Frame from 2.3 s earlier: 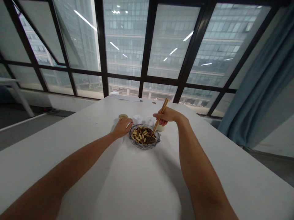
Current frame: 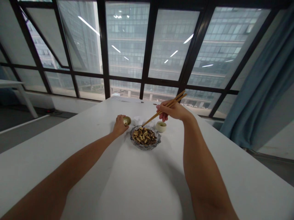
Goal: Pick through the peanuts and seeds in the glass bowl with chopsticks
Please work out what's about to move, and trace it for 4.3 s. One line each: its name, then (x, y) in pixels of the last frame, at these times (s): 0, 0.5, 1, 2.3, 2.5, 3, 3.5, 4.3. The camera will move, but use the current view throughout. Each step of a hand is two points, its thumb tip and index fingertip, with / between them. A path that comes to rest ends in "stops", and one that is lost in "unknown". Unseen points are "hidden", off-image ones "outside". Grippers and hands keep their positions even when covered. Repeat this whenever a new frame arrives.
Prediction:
pair of wooden chopsticks: (164, 109) (168, 108) (170, 109) (157, 111) (157, 111) (163, 111) (158, 117) (159, 115)
small white cup: (137, 120) (137, 120) (137, 120) (143, 116) (142, 117) (138, 118) stops
left hand: (127, 126)/(126, 117) (130, 124)/(124, 116) (135, 120)/(130, 112) (143, 122)/(144, 111) (144, 121)/(143, 111) (141, 121)/(138, 114) (130, 122)/(130, 118) (128, 124)/(125, 116)
right hand: (154, 107)/(158, 113) (158, 107)/(164, 112) (159, 108)/(165, 113) (149, 111)/(154, 115) (149, 110)/(154, 115) (155, 109)/(160, 115) (150, 118)/(156, 121) (151, 112)/(156, 118)

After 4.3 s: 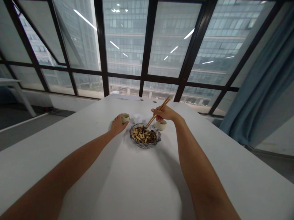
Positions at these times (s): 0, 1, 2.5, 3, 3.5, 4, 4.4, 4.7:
pair of wooden chopsticks: (158, 113) (158, 112) (157, 112) (159, 109) (159, 109) (163, 107) (165, 106) (166, 106)
left hand: (127, 122)/(123, 115) (128, 122)/(123, 114) (127, 124)/(126, 114) (128, 124)/(126, 114) (129, 122)/(124, 116) (135, 119)/(131, 110) (136, 121)/(140, 112) (136, 120)/(137, 110)
right hand: (149, 111)/(154, 116) (151, 111)/(156, 116) (149, 111)/(154, 116) (150, 107)/(154, 113) (151, 108)/(155, 113) (154, 106)/(159, 112) (156, 103)/(160, 110) (157, 103)/(161, 109)

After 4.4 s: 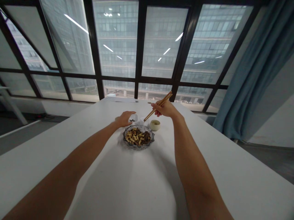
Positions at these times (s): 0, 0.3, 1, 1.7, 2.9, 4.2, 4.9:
pair of wooden chopsticks: (158, 106) (159, 106) (163, 105) (159, 107) (153, 116) (155, 115) (157, 107)
left hand: (132, 123)/(135, 113) (132, 122)/(132, 112) (145, 123)/(149, 112) (146, 123)/(145, 113) (125, 125)/(123, 118) (123, 124)/(119, 117) (123, 125)/(116, 118)
right hand: (149, 105)/(154, 110) (150, 105)/(154, 110) (156, 104)/(160, 110) (151, 105)/(155, 112) (145, 116)/(151, 119) (147, 113)/(153, 117) (147, 106)/(153, 111)

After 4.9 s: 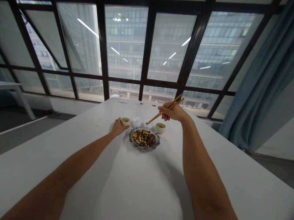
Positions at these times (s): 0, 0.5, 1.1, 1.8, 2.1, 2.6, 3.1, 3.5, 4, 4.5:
pair of wooden chopsticks: (165, 109) (165, 108) (167, 108) (168, 110) (167, 112) (166, 110) (157, 113) (159, 124) (160, 117) (160, 120)
left hand: (129, 126)/(121, 118) (128, 127)/(123, 120) (126, 127)/(125, 117) (131, 122)/(124, 114) (140, 122)/(135, 113) (139, 124)/(141, 112) (142, 123)/(141, 113) (139, 123)/(137, 116) (128, 125)/(128, 120) (128, 124)/(126, 118)
right hand: (155, 108)/(161, 113) (153, 107)/(160, 113) (161, 103)/(163, 109) (159, 107)/(163, 112) (158, 111)/(164, 115) (157, 106)/(162, 112) (151, 107)/(154, 115) (151, 122)/(158, 125) (153, 115)/(158, 120) (154, 117)/(159, 123)

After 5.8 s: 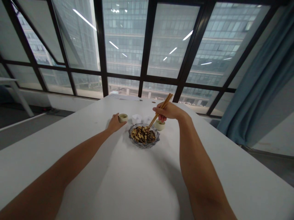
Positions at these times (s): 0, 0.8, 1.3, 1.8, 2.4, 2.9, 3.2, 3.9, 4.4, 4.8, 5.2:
pair of wooden chopsticks: (160, 111) (161, 107) (160, 108) (160, 109) (160, 111) (163, 111) (163, 108) (165, 106) (168, 107) (167, 107) (164, 108)
left hand: (126, 122)/(120, 114) (124, 124)/(124, 114) (124, 123)/(124, 113) (124, 123)/(124, 113) (127, 123)/(122, 115) (132, 119)/(127, 110) (138, 120)/(136, 111) (137, 119)/(135, 111) (149, 122)/(149, 113) (147, 121)/(153, 112) (148, 122)/(150, 113)
right hand: (151, 110)/(158, 115) (151, 106)/(158, 112) (151, 107)/(158, 113) (151, 109)/(157, 114) (153, 110)/(158, 115) (155, 109)/(161, 114) (154, 106)/(161, 111) (156, 104)/(161, 110) (161, 105)/(165, 111) (159, 104)/(163, 110) (158, 105)/(162, 111)

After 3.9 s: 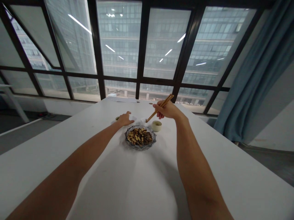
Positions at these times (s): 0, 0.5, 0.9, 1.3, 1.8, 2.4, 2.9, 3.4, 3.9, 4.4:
pair of wooden chopsticks: (160, 108) (163, 108) (162, 108) (159, 109) (151, 121) (150, 117) (151, 115) (154, 114) (155, 111) (154, 111)
left hand: (134, 121)/(131, 114) (146, 124)/(146, 115) (144, 123)/(149, 113) (145, 124)/(146, 114) (138, 120)/(136, 116) (123, 125)/(122, 119) (122, 125)/(119, 118) (124, 124)/(117, 117) (123, 127)/(121, 117) (123, 127)/(121, 116)
right hand: (151, 106)/(157, 112) (156, 107)/(161, 112) (154, 106)/(159, 111) (153, 107)/(158, 112) (144, 118)/(151, 122) (142, 118)/(148, 121) (144, 113)/(150, 117) (148, 111)/(153, 116) (148, 109)/(153, 114) (147, 108)/(153, 114)

